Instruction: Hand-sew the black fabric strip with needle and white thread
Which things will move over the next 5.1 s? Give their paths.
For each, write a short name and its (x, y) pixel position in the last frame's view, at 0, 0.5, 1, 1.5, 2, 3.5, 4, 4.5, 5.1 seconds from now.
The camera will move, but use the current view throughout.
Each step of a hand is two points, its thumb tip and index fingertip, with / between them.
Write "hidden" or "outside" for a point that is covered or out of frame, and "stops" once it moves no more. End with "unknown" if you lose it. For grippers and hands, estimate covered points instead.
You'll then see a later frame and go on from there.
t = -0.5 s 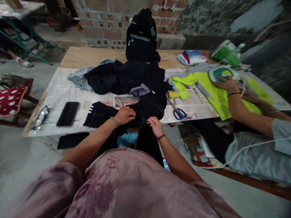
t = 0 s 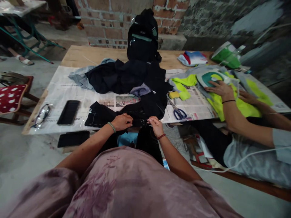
needle with white thread: (147, 122) (147, 122) (147, 121) (147, 121) (148, 121) hidden hidden (146, 148) (137, 127)
left hand: (132, 124)/(131, 126) (133, 127)/(132, 129) (134, 120)/(133, 122) (131, 120)/(133, 117) (132, 121)/(133, 121) stops

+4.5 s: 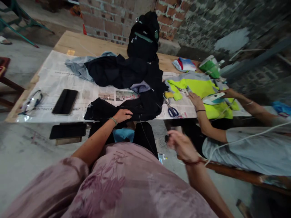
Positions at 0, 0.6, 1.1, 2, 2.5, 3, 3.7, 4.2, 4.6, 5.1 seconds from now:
needle with white thread: (148, 138) (137, 120) (137, 120) (136, 119) (134, 120) (133, 118) stops
right hand: (168, 134)/(164, 132) (139, 122)/(135, 122) (138, 121)/(135, 122) (137, 120)/(134, 121) (135, 120)/(133, 121) (134, 118)/(131, 120) (135, 118)/(133, 119) stops

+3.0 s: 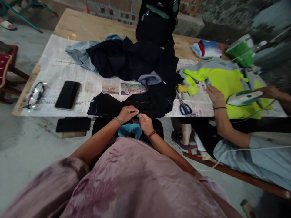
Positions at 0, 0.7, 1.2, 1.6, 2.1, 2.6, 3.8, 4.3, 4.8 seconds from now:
right hand: (139, 115)/(136, 116) (140, 116)/(139, 117) (140, 115)/(138, 117) (139, 113)/(138, 115) (139, 115)/(138, 115) (138, 116)/(137, 118) (144, 115)/(142, 115) (138, 107)/(137, 109) (139, 106)/(139, 107)

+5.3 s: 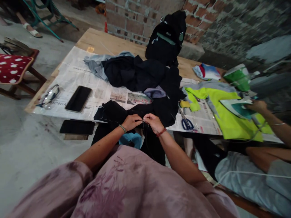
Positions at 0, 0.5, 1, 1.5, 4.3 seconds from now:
needle with white thread: (144, 121) (146, 118) (144, 119) (151, 114) (170, 106)
right hand: (144, 118)/(145, 118) (146, 114)/(147, 115) (145, 114)/(146, 115) (153, 109)/(154, 109) (168, 111)/(166, 111)

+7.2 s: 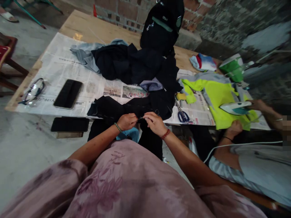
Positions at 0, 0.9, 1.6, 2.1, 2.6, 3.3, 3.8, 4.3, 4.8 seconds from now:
needle with white thread: (142, 118) (142, 118) (141, 122) (141, 121) (155, 112) (140, 116) (140, 116) (138, 114) (140, 114)
right hand: (147, 119)/(143, 119) (147, 119)/(146, 121) (145, 123)/(142, 125) (146, 123)/(143, 124) (158, 110)/(155, 111) (145, 114)/(141, 115) (145, 115)/(140, 115) (139, 112)/(136, 112) (138, 111)/(141, 114)

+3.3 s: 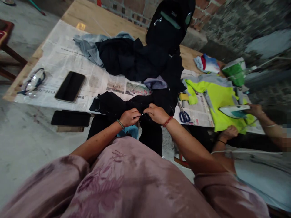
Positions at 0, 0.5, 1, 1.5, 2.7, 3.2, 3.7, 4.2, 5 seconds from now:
needle with white thread: (143, 114) (143, 114) (141, 112) (143, 112) (141, 112) (143, 112) (140, 114) (156, 118) (155, 119)
left hand: (139, 116)/(141, 117) (139, 116)/(141, 117) (139, 117)/(141, 118) (140, 116)/(142, 117) (139, 114)/(140, 115) (140, 115)/(141, 115) (138, 114)/(140, 115) (138, 113)/(139, 114) (137, 111)/(138, 111)
right hand: (148, 112)/(143, 113) (147, 113)/(143, 113) (142, 110)/(139, 109) (141, 109)/(144, 112) (141, 112)/(143, 114) (142, 109)/(144, 111) (140, 111)/(141, 114) (159, 118)/(157, 113) (158, 122)/(155, 121)

